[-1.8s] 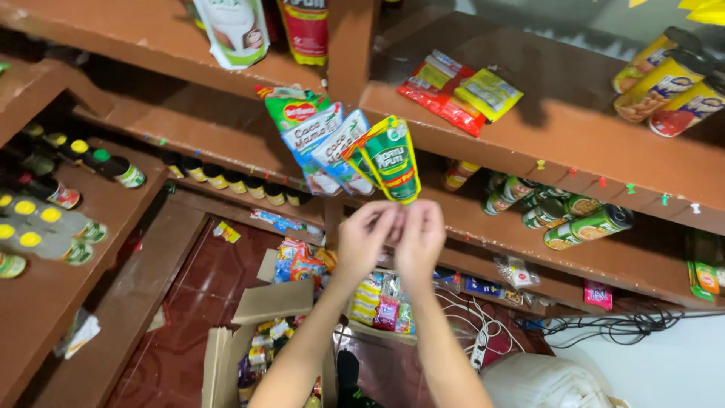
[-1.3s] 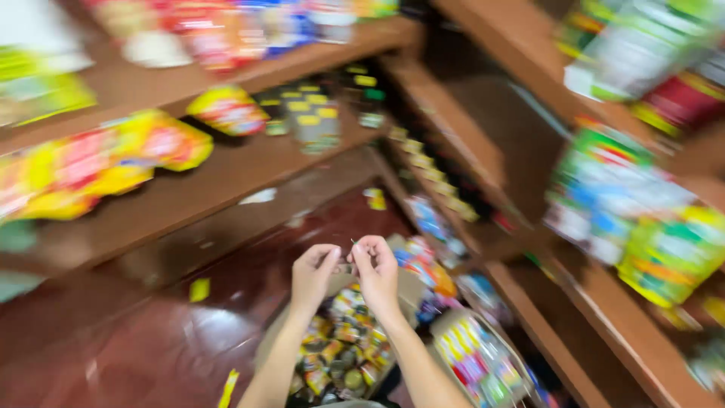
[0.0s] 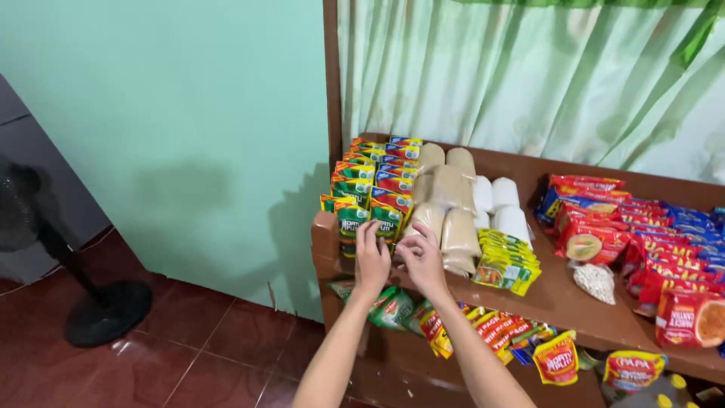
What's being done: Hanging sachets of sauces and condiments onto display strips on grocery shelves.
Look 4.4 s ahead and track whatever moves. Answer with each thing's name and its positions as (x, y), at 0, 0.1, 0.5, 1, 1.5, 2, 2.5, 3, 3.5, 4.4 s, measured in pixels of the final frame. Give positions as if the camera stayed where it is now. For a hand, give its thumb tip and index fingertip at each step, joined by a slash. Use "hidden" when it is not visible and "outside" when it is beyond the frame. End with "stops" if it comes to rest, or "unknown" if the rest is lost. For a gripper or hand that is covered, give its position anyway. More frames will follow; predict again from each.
green Datu Puti vinegar sachet: (386, 226) (386, 220) (385, 222) (410, 256) outside outside hidden hidden hidden hidden
left hand: (385, 239)/(379, 221) (382, 239)/(380, 221) (384, 245)/(377, 221) (386, 256)/(388, 244) outside/(614, 390) outside unknown
right hand: (400, 245)/(400, 243) (399, 238)/(400, 238) (382, 236)/(385, 238) (424, 257)/(421, 260) outside outside unknown

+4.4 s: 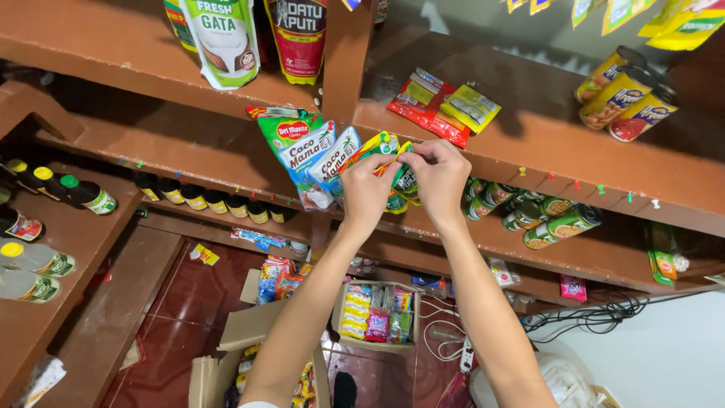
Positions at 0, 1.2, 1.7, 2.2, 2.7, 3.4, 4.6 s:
yellow push pin: (522, 171) (522, 171) (522, 171) (522, 171) (522, 171) (522, 171) (490, 208)
left hand: (399, 162)/(392, 155) (396, 159)/(388, 154) (396, 157)/(389, 149) (396, 157)/(387, 147) (394, 171)/(370, 150) (403, 200)/(378, 179) (472, 215)/(478, 204)
right hand: (407, 152)/(417, 148) (404, 149)/(416, 150) (406, 143)/(414, 145) (409, 145)/(419, 144) (435, 182)/(435, 173) (416, 206)/(411, 197) (493, 209)/(476, 220)

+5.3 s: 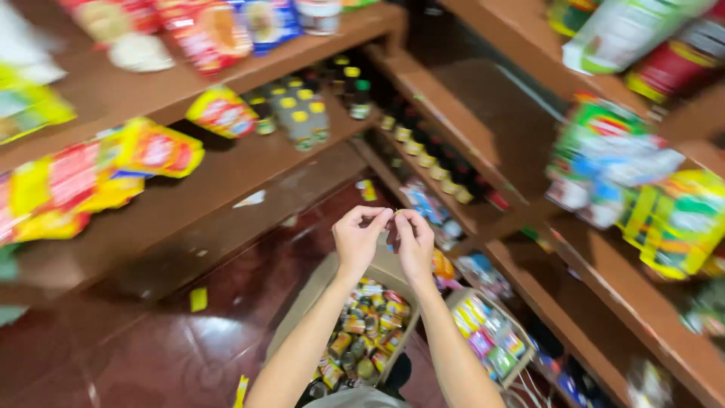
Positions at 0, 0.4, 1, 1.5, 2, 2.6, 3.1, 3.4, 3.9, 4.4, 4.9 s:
green Datu Puti vinegar sachet: hidden outside outside outside outside outside (19, 226) (184, 220) (411, 255) (534, 324) (567, 347)
yellow push pin: (395, 213) (203, 239) hidden hidden hidden hidden hidden hidden hidden (604, 345) (648, 370)
left hand: (387, 212)/(385, 210) (191, 234)/(189, 228) outside outside outside outside outside (122, 184)/(125, 178) (416, 230)/(421, 227) (570, 312)/(575, 305) (604, 346)/(607, 338)
right hand: (401, 215)/(393, 218) (225, 234)/(216, 239) outside outside outside outside (12, 229)/(10, 235) (185, 222)/(181, 229) (426, 266)/(418, 268) (587, 340)/(583, 334) (619, 361)/(621, 364)

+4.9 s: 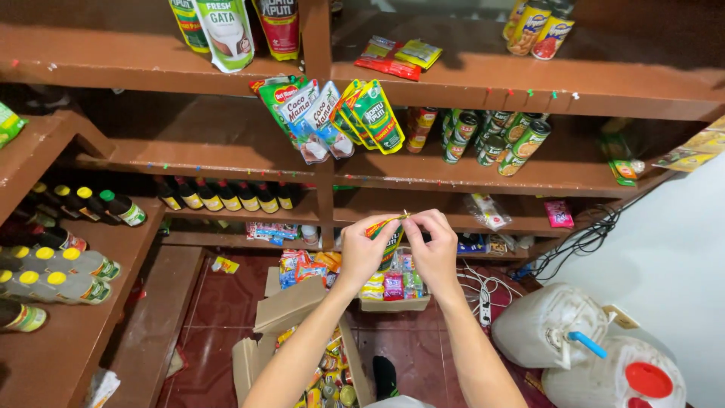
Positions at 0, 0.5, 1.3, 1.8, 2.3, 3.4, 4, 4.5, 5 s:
green Datu Puti vinegar sachet: (387, 240) (402, 201) (388, 119) (381, 109) (380, 104) (380, 100) (383, 101) (384, 101) (377, 109)
yellow push pin: (407, 214) (414, 182) (383, 95) hidden hidden hidden hidden hidden hidden
left hand: (394, 221)/(394, 215) (404, 189)/(404, 185) (379, 101)/(376, 99) (376, 99)/(372, 95) (376, 98)/(373, 95) (376, 101)/(371, 97) (377, 98)/(370, 96) (377, 96)/(371, 92) (363, 128)/(349, 121)
right hand: (405, 221)/(409, 222) (413, 190)/(417, 181) (383, 102)/(388, 98) (378, 95)/(384, 89) (379, 92)/(385, 87) (378, 92)/(385, 89) (382, 89)/(386, 85) (382, 87)/(387, 84) (390, 137)/(390, 129)

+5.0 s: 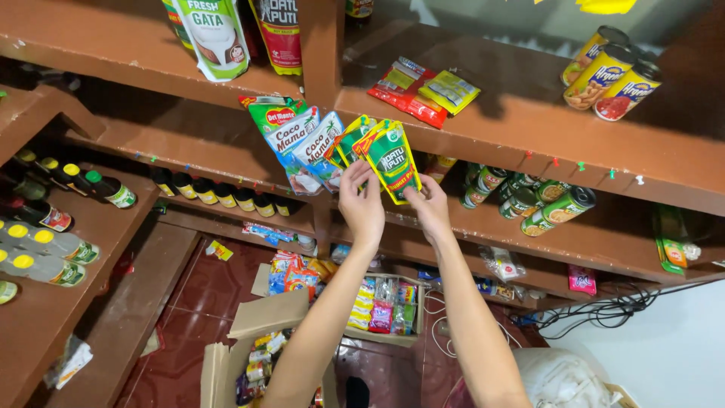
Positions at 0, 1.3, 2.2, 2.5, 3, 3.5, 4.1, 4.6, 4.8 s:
green Datu Puti vinegar sachet: (393, 162) (389, 157) (399, 183) stops
red push pin: (528, 154) (528, 154) hidden hidden hidden outside outside hidden hidden
left hand: (375, 176)/(359, 162) (395, 191)/(387, 188) (495, 169)/(504, 162) (488, 196)/(496, 187) (304, 267)/(308, 253) outside outside unknown
right hand: (406, 187)/(409, 175) (420, 173)/(420, 173) (516, 159)/(508, 170) (512, 187)/(500, 197) (313, 263)/(309, 263) outside outside unknown

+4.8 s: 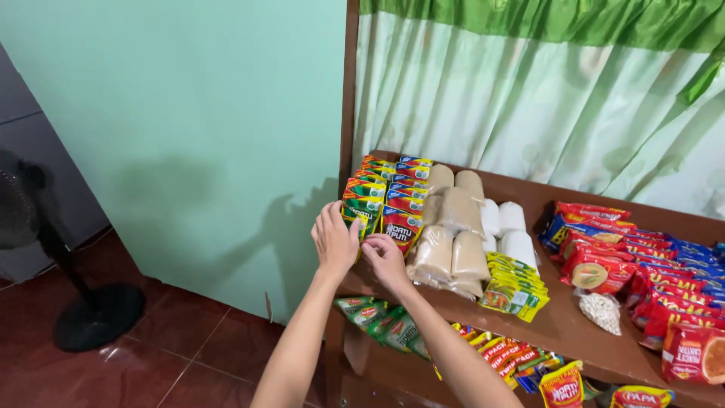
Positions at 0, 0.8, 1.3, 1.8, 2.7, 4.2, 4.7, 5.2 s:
green Datu Puti vinegar sachet: (359, 220) (376, 251) outside outside hidden hidden hidden hidden
left hand: (359, 221)/(340, 200) (375, 237)/(358, 215) outside outside unknown
right hand: (364, 245)/(362, 245) (394, 252)/(386, 250) outside outside unknown

